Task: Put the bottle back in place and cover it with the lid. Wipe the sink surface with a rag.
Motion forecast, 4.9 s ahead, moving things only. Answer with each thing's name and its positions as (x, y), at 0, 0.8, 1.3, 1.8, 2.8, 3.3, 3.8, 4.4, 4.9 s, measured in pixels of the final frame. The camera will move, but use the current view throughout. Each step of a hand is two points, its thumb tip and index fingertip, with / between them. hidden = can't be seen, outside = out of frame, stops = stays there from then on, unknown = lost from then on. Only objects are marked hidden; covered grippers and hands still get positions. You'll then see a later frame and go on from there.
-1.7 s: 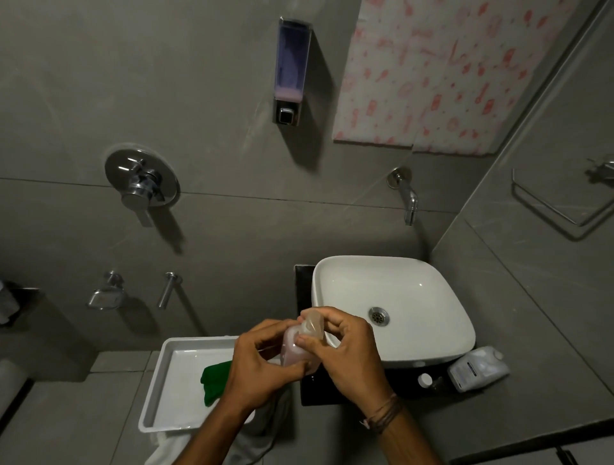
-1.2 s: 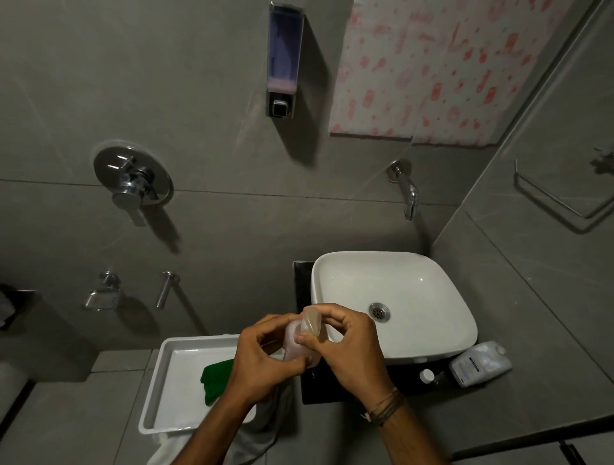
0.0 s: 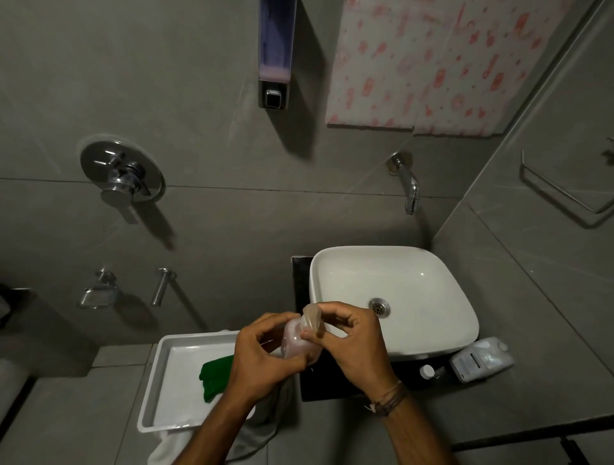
pink soap pump bottle: (301, 338) (316, 377) (322, 369) stops
translucent white refill bottle: (482, 360) (482, 360) (482, 360) (482, 360) (482, 360) (486, 357) (504, 346) (391, 295) (351, 292)
small white bottle cap: (427, 372) (427, 372) (427, 372) (427, 372) hidden hidden (507, 315) (394, 261) (355, 254)
left hand: (308, 356)/(300, 316) (323, 393)/(318, 358) (332, 383)/(322, 352) (326, 386)/(318, 351) (448, 385)/(444, 361) (440, 377)/(448, 366) (522, 317)/(520, 302) (422, 269)/(419, 247) (358, 262)/(358, 243)
right hand: (302, 326)/(308, 305) (325, 397)/(329, 367) (330, 388)/(334, 363) (329, 386)/(334, 362) (477, 373)/(514, 370) (472, 359)/(502, 348) (482, 346)/(511, 325) (365, 312)/(397, 272) (321, 315)/(356, 267)

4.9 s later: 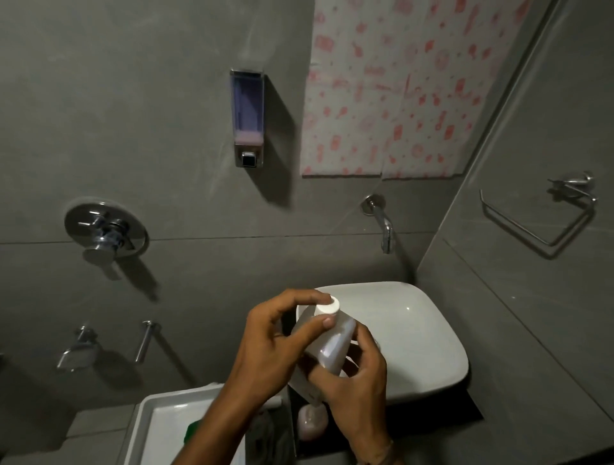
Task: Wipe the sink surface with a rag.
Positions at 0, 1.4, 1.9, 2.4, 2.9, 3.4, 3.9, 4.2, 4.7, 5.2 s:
translucent white refill bottle: (328, 342) (275, 370) (197, 417) (154, 458) (151, 464) outside outside outside outside hidden
small white bottle cap: (327, 306) (259, 340) (188, 400) (146, 448) (143, 456) (138, 459) (138, 459) (138, 459) (138, 459) hidden
green rag: (192, 430) (192, 430) (192, 430) (192, 430) (192, 430) (192, 430) (200, 436) (202, 437) outside outside
left hand: (329, 315)/(328, 297) (249, 352)/(255, 331) (185, 447)/(183, 385) outside/(136, 439) outside/(134, 444) outside outside outside outside/(201, 435) (378, 397)/(384, 354)
right hand: (298, 371)/(329, 319) (244, 407)/(274, 345) (176, 451)/(200, 390) outside/(145, 445) outside/(150, 451) outside/(171, 438) outside/(193, 421) (206, 445)/(196, 421) outside/(223, 463) outside

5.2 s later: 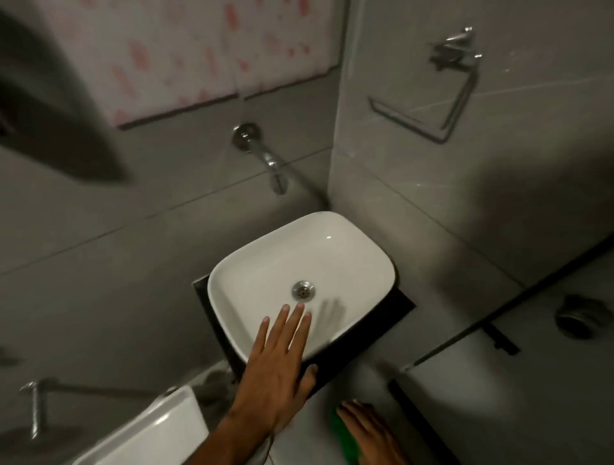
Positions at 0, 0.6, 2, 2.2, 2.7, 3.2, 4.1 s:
green rag: (346, 434) (402, 304) hidden (347, 358) (362, 347) (375, 327) (395, 303)
left hand: (313, 363)/(308, 314) (374, 311)/(375, 295) (346, 334)/(363, 311) stops
right hand: (336, 426)/(323, 439) (413, 313)/(400, 306) (332, 391)/(320, 358) (322, 383)/(315, 350) (343, 375)/(334, 345) (369, 330)/(369, 312) (398, 316)/(385, 292)

